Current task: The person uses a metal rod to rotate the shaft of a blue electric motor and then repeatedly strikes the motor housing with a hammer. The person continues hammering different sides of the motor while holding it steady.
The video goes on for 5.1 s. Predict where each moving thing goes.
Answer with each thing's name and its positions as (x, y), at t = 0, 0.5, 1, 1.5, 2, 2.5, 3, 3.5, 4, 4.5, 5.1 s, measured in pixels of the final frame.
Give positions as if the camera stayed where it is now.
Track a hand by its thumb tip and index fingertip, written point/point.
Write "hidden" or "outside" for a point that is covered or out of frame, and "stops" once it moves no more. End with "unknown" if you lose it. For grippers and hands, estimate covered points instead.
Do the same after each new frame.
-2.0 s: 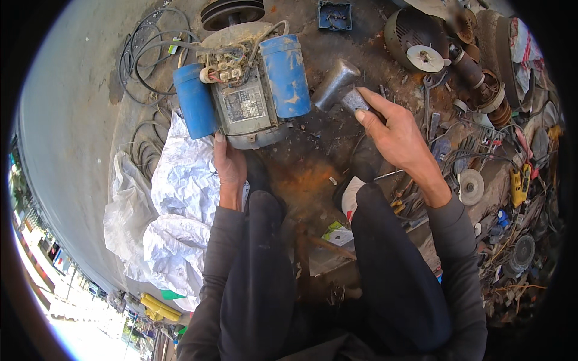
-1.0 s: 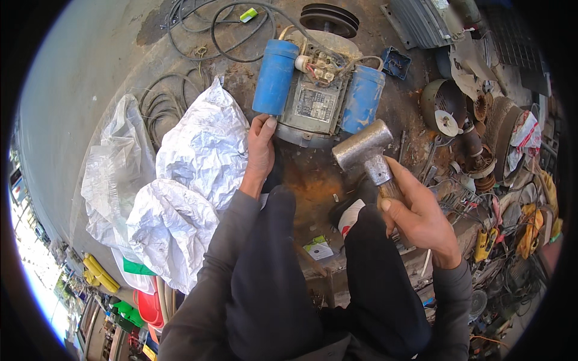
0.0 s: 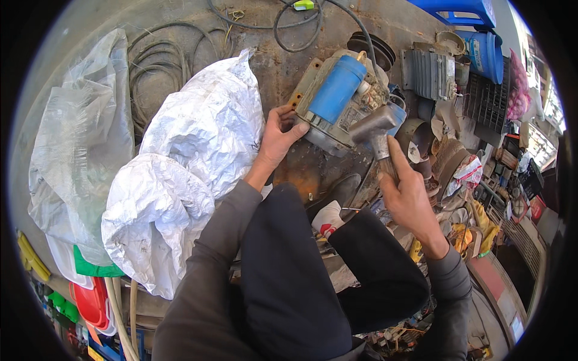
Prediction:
steel-headed hammer with wooden handle: (379, 140) (371, 157) (385, 181) (365, 163) (364, 166) (389, 154) (349, 166) (358, 162) (370, 174) (382, 142) (381, 149)
electric motor with blue capacitors: (346, 99) (344, 101) (331, 103) (310, 90) (308, 89) (306, 90) (307, 93) (281, 88) (318, 79) (336, 71) (337, 75)
left hand: (305, 125)/(291, 108) (306, 130)/(291, 111) (294, 124)/(287, 105) (286, 124)/(279, 109) (285, 126)/(278, 106) (284, 124)/(278, 103) (288, 124)/(278, 103) (256, 83)/(264, 82) (296, 74)/(301, 71) (303, 95)/(305, 94) (306, 101)/(303, 95)
right hand: (385, 183)/(386, 150) (383, 188)/(385, 154) (382, 194)/(378, 194) (372, 175)/(368, 164) (369, 178)/(366, 166) (383, 168)/(380, 161) (354, 181)/(350, 170) (356, 173)/(351, 171) (368, 184)/(362, 179) (381, 159)/(376, 149) (385, 161)/(381, 152)

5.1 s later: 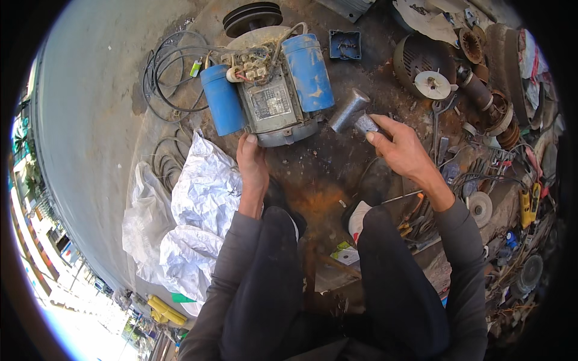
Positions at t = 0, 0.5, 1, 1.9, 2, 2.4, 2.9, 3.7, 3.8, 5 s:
steel-headed hammer with wooden handle: (361, 120) (377, 107) (385, 93) (352, 130) (372, 109) (383, 98) (340, 135) (359, 113) (369, 110) (318, 169)
electric motor with blue capacitors: (265, 88) (259, 88) (257, 88) (254, 91) (255, 92) (254, 92) (249, 94) (245, 97) (246, 97) (285, 87)
left hand: (246, 137)/(255, 126) (243, 137)/(251, 126) (241, 138)/(248, 125) (237, 138)/(245, 126) (237, 139)/(244, 126) (235, 138)/(242, 125) (233, 140)/(239, 125) (229, 143)/(234, 126) (229, 143)/(234, 126) (245, 139)/(262, 125)
right hand: (371, 134)/(370, 121) (384, 126)/(384, 110) (377, 119)/(378, 106) (362, 141)/(363, 125) (369, 130)/(370, 118) (370, 120)/(373, 111) (352, 143)/(356, 126) (357, 132)/(361, 124) (358, 133)/(362, 125) (325, 209)/(326, 159)

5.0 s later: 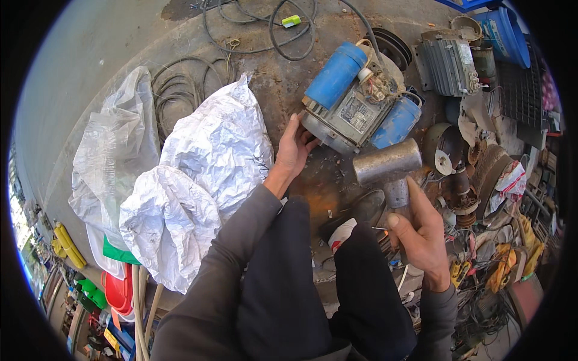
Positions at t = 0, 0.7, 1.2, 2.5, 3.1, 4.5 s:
steel-headed hammer with wooden handle: (394, 184) (288, 85) (274, 72) (287, 75) (286, 105) (374, 161)
electric motor with blue capacitors: (359, 99) (367, 93) (366, 103) (364, 104) (362, 95) (321, 89)
left hand: (294, 115)/(311, 112) (334, 147)/(342, 135) (338, 148)/(344, 137) (338, 149)/(343, 136) (335, 151)/(339, 137) (283, 108)/(299, 98)
right hand: (392, 216)/(397, 179) (309, 99)/(306, 75) (294, 82)/(293, 65) (310, 96)/(303, 77) (311, 119)/(307, 92) (384, 183)/(380, 173)

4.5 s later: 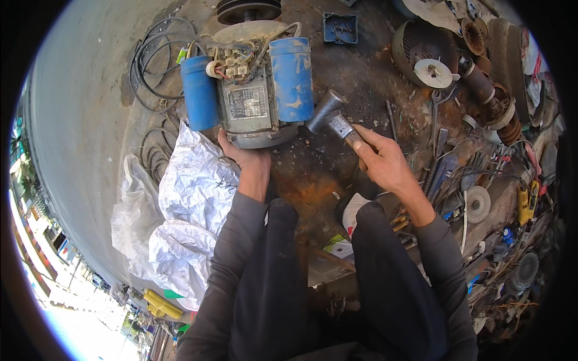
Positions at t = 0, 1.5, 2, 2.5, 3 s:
steel-headed hammer with wooden handle: (337, 123) (327, 127) (339, 140) (331, 161) (302, 151)
electric motor with blue capacitors: (246, 87) (233, 89) (240, 89) (261, 85) (268, 80)
right hand: (359, 143)/(355, 131) (350, 152)/(349, 131) (353, 167)/(351, 148) (350, 197)/(350, 163) (316, 200)/(319, 173)

